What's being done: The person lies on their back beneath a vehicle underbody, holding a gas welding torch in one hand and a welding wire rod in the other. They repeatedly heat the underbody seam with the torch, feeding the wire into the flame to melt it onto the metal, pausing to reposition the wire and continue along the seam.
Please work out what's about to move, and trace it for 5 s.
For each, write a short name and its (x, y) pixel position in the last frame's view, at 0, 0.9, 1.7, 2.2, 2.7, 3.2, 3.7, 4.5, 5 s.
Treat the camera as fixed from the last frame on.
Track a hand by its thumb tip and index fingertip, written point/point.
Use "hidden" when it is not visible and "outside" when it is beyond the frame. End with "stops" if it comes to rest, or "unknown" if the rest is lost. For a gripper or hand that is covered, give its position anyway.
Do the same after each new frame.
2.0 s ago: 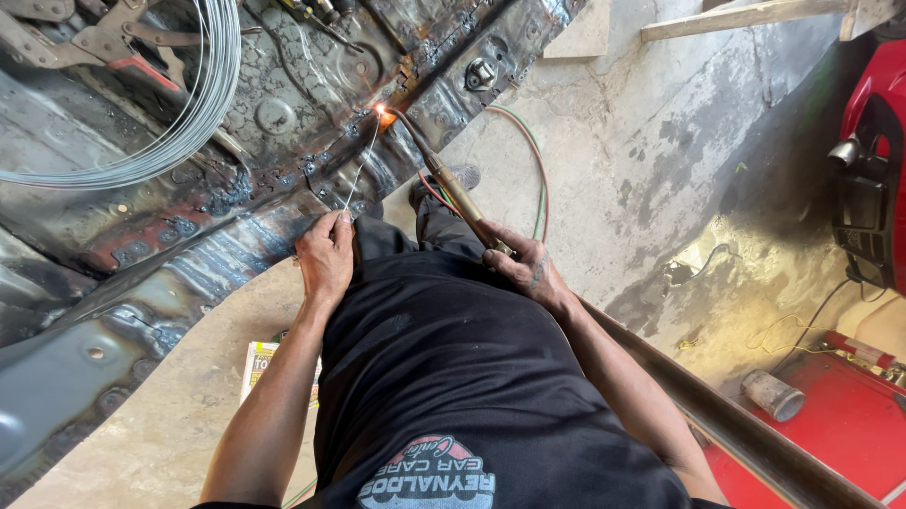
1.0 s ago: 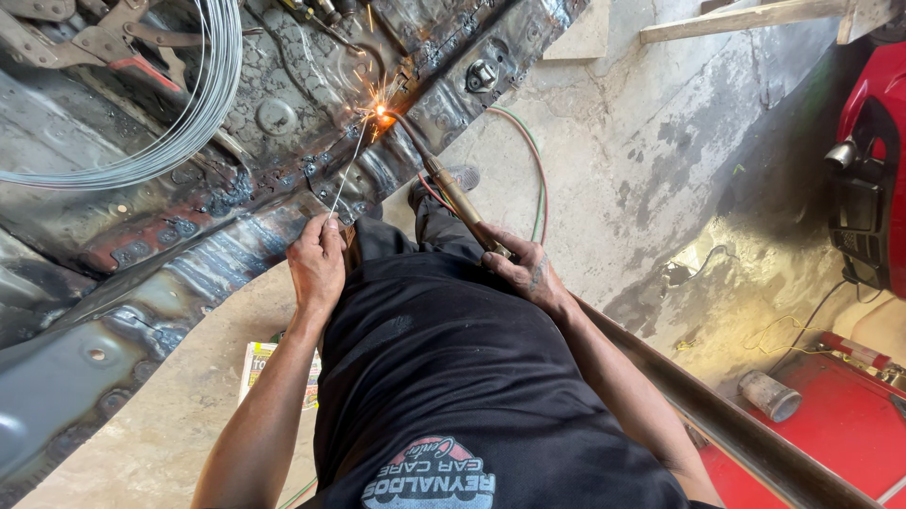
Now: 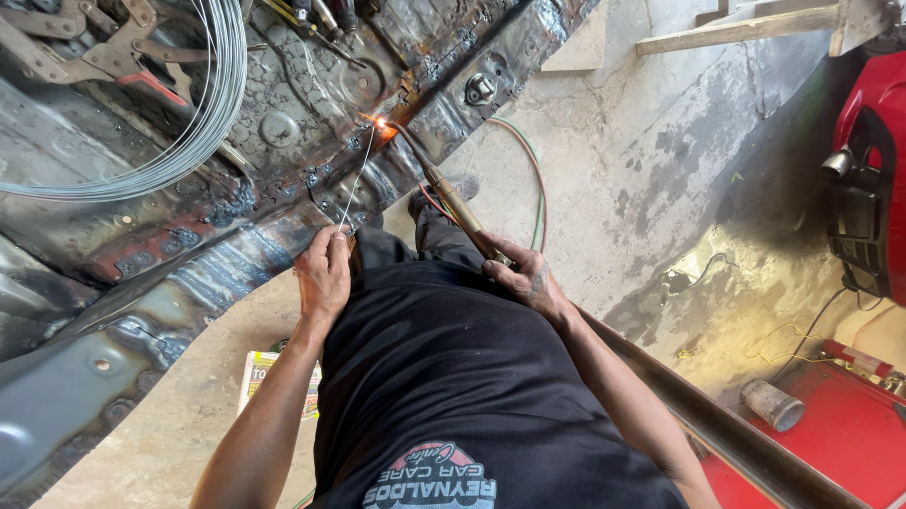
thin welding wire rod: (358, 178) (364, 182) (365, 189) (352, 192) (345, 193) (353, 189) (349, 188) (349, 187) (357, 186)
left hand: (339, 232)/(346, 229) (341, 238)/(348, 228) (352, 249)/(354, 231) (354, 258)/(352, 225) (319, 241)/(321, 224) (325, 247)/(328, 238) (325, 241)/(331, 234) (330, 245)/(339, 232) (335, 243)/(342, 233)

